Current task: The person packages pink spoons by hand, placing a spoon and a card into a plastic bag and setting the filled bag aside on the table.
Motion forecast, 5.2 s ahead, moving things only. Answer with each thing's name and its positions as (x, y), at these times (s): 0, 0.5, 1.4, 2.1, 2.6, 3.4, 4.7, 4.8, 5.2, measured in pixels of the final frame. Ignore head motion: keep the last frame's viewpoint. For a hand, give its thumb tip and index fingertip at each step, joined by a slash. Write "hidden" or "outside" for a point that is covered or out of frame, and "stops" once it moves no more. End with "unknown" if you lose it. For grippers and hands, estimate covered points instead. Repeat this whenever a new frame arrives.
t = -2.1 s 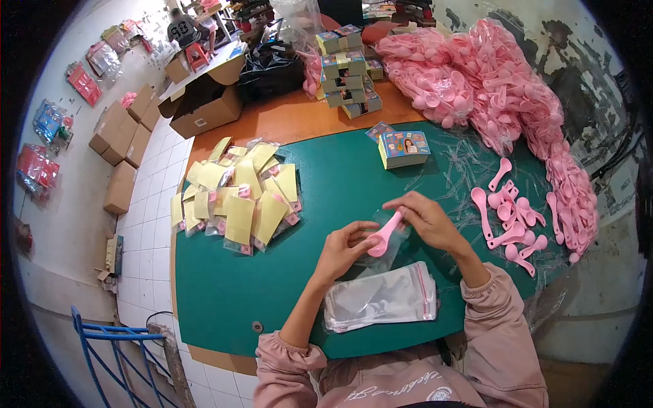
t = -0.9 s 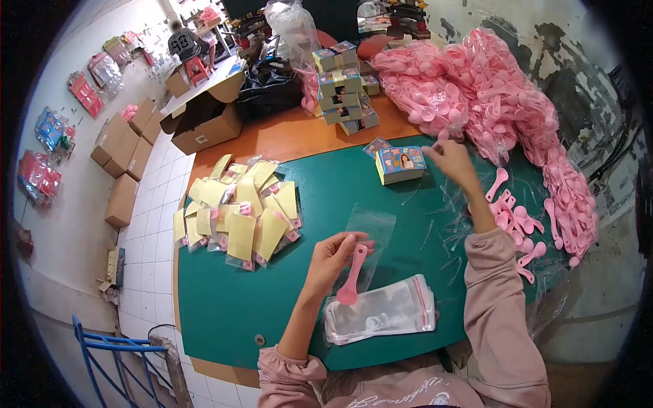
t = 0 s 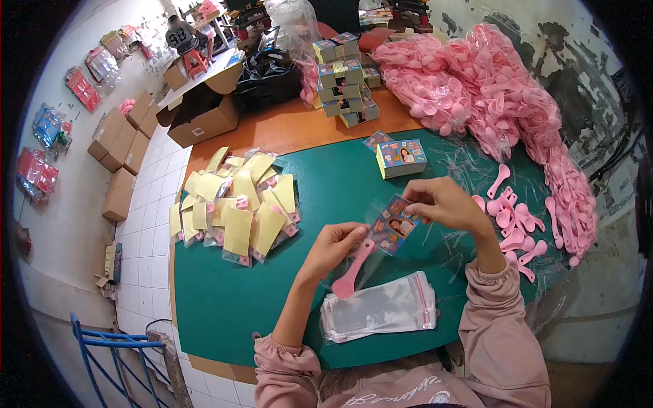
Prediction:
pink plastic spoon: (353, 270) (351, 273) (356, 284) (378, 253) hidden hidden (381, 236) (381, 243) (381, 249)
clear plastic bag: (367, 250) (368, 253) (373, 265) (389, 241) (384, 215) (363, 220) (370, 229) stops
picture card with yellow back: (394, 224) (393, 222) (387, 250) (379, 239) (368, 201) (361, 211) (365, 214) (365, 220) (364, 225)
left hand: (362, 228)/(370, 231) (363, 231)/(371, 235) (376, 246)/(383, 227) (357, 253)/(354, 220) (349, 237)/(340, 214) (356, 253)/(347, 232) (354, 255)/(355, 241) (361, 260)/(359, 246) (358, 256)/(351, 250)
right hand: (409, 208)/(408, 205) (408, 210)/(409, 208) (397, 246)/(403, 236) (402, 231)/(405, 226) (393, 229)/(392, 214) (376, 270)/(376, 261) (390, 246)/(392, 240) (388, 252)/(391, 248) (385, 245)/(390, 246)

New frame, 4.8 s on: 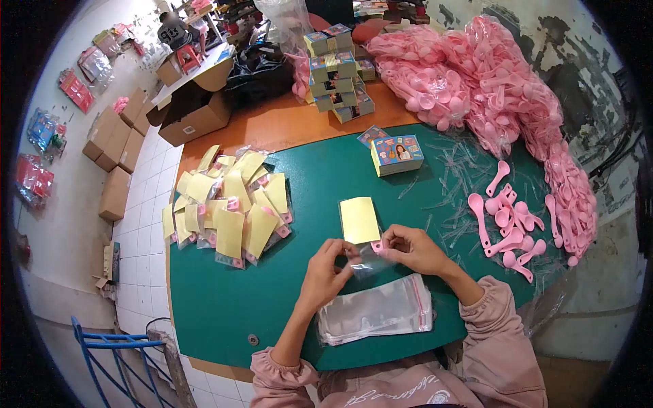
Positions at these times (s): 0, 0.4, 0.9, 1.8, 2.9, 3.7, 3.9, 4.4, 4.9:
pink plastic spoon: (375, 244) (376, 250) (374, 249) (267, 268) (267, 268) (267, 268) (267, 268) hidden hidden
clear plastic bag: (362, 233) (361, 229) (358, 230) (279, 246) stops
picture card with yellow back: (359, 220) (359, 225) (357, 225) (280, 244) stops
pink plastic spoon: (480, 218) (480, 218) (480, 218) (480, 218) (476, 210) (404, 250) (395, 260) (382, 226) (366, 235)
clear plastic bag: hidden hidden hidden hidden (390, 276) (377, 276) (373, 276) (366, 253) (367, 237)
left hand: (355, 262)/(353, 248) (352, 257)/(345, 251) (351, 256)/(346, 249) (359, 285)/(360, 274) (383, 273)/(379, 262) (375, 267)/(375, 255) (374, 257)/(378, 246) (374, 224)/(388, 230) (357, 208)/(378, 211)
right hand: (383, 253)/(386, 250) (380, 247)/(385, 247) (380, 247)/(377, 232) (474, 166)/(469, 158) (495, 222)/(495, 211) (438, 233)/(437, 226) (420, 232)/(419, 226) (403, 194)/(412, 191) (388, 203)/(370, 209)

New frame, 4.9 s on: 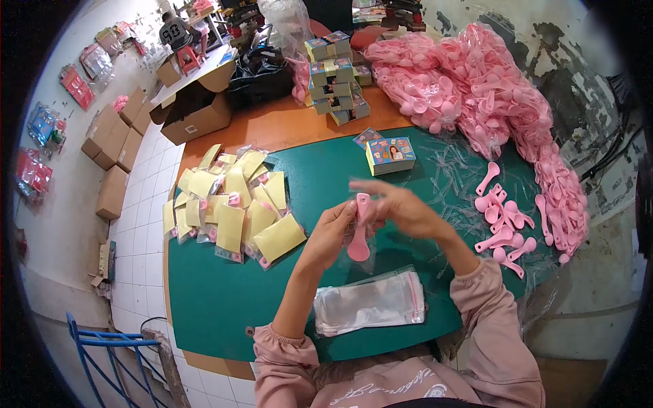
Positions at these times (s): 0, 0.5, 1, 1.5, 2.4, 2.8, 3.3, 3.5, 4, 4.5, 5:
pink plastic spoon: (360, 227) (354, 227) (356, 244) (353, 251) (357, 254) (377, 240) (379, 224) (383, 217) (379, 227) (374, 236) (375, 234)
clear plastic bag: (361, 230) (352, 212) (370, 226) (365, 235) (369, 239) (378, 227) (389, 216) (375, 206) (373, 209) (366, 222) (366, 216)
picture card with yellow back: (391, 151) (396, 147) (385, 210) (373, 224) (371, 230) (372, 223) (374, 211) (371, 193) (372, 198) (367, 209) (367, 207)
left hand: (353, 202)/(372, 206) (338, 201)/(359, 200) (363, 215)/(373, 210) (366, 220)/(371, 216) (368, 225)/(372, 214) (358, 240)/(353, 208) (339, 236)/(328, 211) (342, 232)/(343, 218) (352, 243)/(351, 227) (356, 249)/(358, 236) (350, 238)/(359, 235)
right hand: (381, 196)/(365, 203) (407, 142)/(415, 128) (394, 202)/(392, 191) (395, 212)/(392, 205) (390, 223)/(385, 214) (391, 223)/(389, 214) (396, 216)/(395, 208) (381, 226)/(379, 210) (367, 257)/(370, 248) (382, 265)/(386, 259) (394, 248)/(394, 221)

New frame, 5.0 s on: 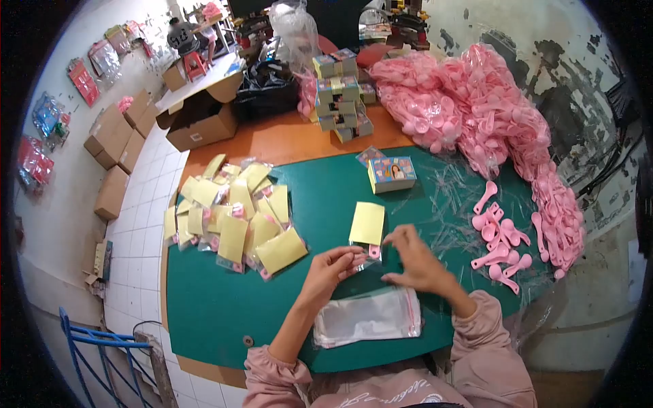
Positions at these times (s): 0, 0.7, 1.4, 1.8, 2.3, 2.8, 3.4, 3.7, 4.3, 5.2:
pink plastic spoon: (374, 250) (382, 254) (382, 254) (344, 248) (298, 240) stops
clear plastic bag: (366, 233) (369, 235) (366, 236) (303, 227) (291, 220) stops
picture card with yellow back: (367, 223) (368, 230) (365, 231) (302, 223) (291, 215) stops
pile of packaged spoons: (229, 211) (229, 211) (229, 211) (229, 211) (227, 215) (223, 206) (232, 204) (242, 207) (240, 210) (246, 206)
left hand: (351, 253)/(360, 250) (359, 263)/(358, 259) (356, 262)/(356, 253) (303, 250)/(305, 228) (245, 236)/(225, 208) (182, 223)/(174, 213) (192, 183)/(178, 170) (194, 198)/(184, 183) (189, 187)/(184, 177) (188, 221)/(169, 196)
right hand: (393, 263)/(394, 237) (386, 257)/(388, 255) (388, 251)/(386, 240) (386, 253)/(382, 245) (385, 252)/(381, 249) unknown

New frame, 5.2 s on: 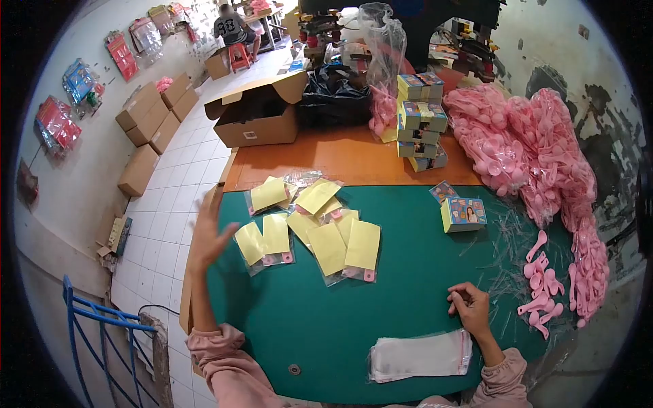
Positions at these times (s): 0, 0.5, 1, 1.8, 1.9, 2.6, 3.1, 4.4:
pink plastic spoon: (368, 273) (368, 273) (368, 273) (368, 273) (368, 273) (278, 245) hidden hidden
clear plastic bag: (362, 250) (362, 250) (362, 250) (362, 250) (362, 250) (266, 229) hidden hidden
picture card with yellow back: (363, 245) (363, 245) (363, 245) (363, 245) (363, 245) (266, 223) hidden hidden
pile of packaged spoons: (306, 224) (282, 224) (297, 226) (319, 222) (319, 222) (240, 218) (206, 227) hidden
left hand: (236, 231)/(216, 199) (275, 237)/(262, 208) (221, 224)/(218, 209) (222, 221)/(212, 208) (231, 217)/(210, 201) (272, 233)/(253, 208) (198, 229)/(189, 222) (454, 329)/(453, 312)

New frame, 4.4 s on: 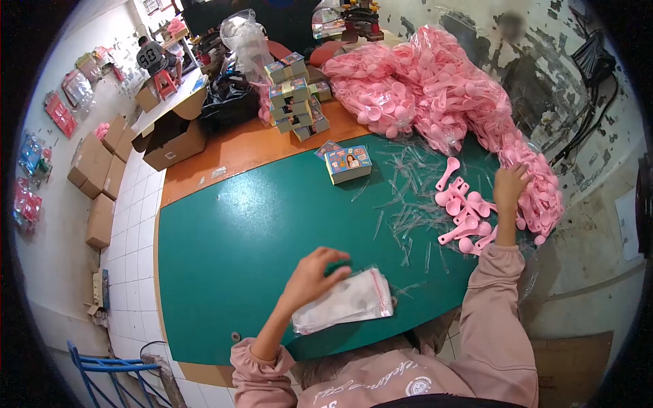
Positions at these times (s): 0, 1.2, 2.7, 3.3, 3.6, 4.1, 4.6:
pink plastic spoon: hidden (384, 245) (330, 259) (314, 242) (318, 260) (333, 255) (338, 258)
clear plastic bag: hidden (350, 270) (335, 243) (320, 225) (329, 246) (336, 244) (340, 247)
picture card with yellow back: (348, 160) (348, 160) (349, 159) (335, 196) (335, 232) (331, 242) (325, 246)
left hand: (349, 268)/(347, 252) (345, 261)/(338, 243) (326, 228)/(340, 230) (306, 206)/(320, 212) (330, 227)/(333, 219) (318, 267)/(315, 227) (316, 263)/(308, 229)
right hand: (489, 176)/(491, 172) (398, 241)/(395, 232) (369, 150)/(374, 148) (356, 176)/(358, 167) (344, 222)/(345, 210) (351, 240)/(352, 236) (348, 242)/(347, 237)

